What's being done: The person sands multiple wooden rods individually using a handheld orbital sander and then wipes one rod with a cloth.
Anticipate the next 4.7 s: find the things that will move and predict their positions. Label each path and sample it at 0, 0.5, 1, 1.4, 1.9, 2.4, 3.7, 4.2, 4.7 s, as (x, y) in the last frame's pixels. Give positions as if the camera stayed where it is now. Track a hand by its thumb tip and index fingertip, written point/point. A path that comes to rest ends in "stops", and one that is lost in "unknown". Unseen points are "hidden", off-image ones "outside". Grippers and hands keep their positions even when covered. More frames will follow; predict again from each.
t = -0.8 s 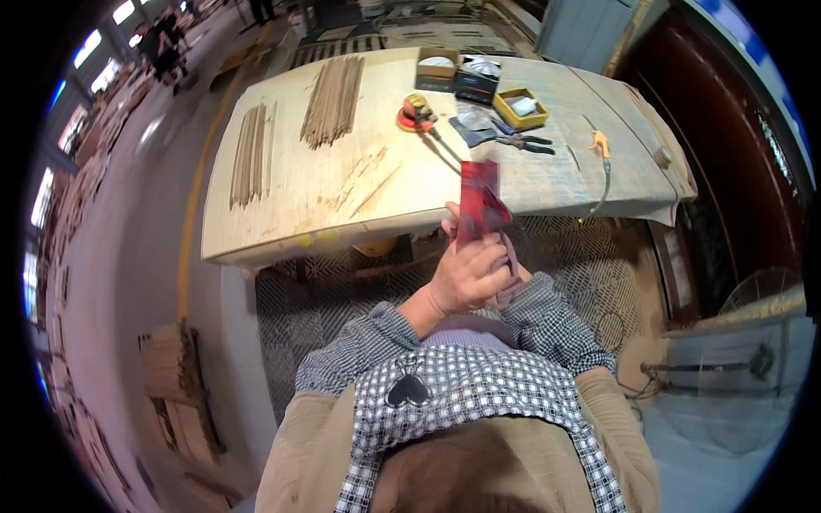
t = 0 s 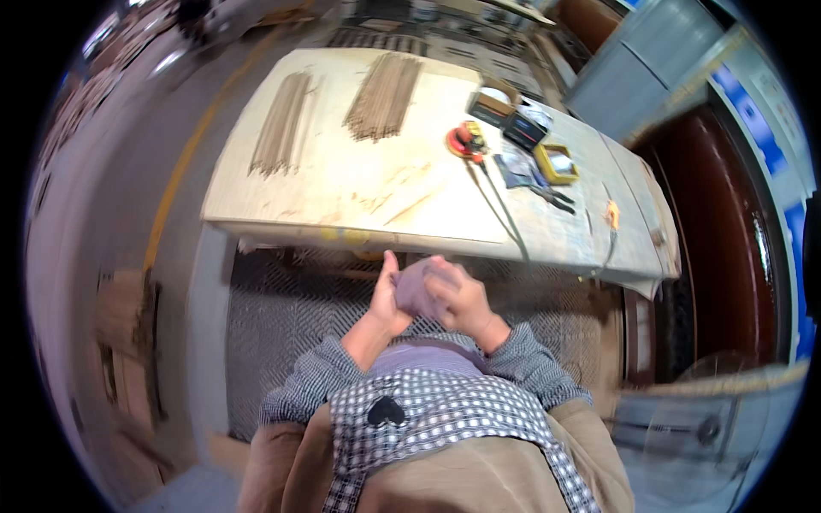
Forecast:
purple and red plaid cloth glove: (421, 289) (502, 263) (540, 209) stops
left hand: (381, 251)/(428, 252) (409, 280)/(403, 265) (350, 403)/(339, 400) (411, 377)/(405, 372) (544, 280)/(542, 280) (522, 293)/(528, 292) (482, 304)/(485, 304) (486, 289)/(485, 281) (416, 259)/(394, 241)
right hand: (443, 293)/(437, 270) (505, 261)/(509, 244) (554, 269)/(552, 257) (548, 286)/(546, 285) (535, 278)/(530, 278) (520, 287)/(514, 286) (494, 312)/(483, 311) (489, 294)/(484, 292) (515, 274)/(509, 266)

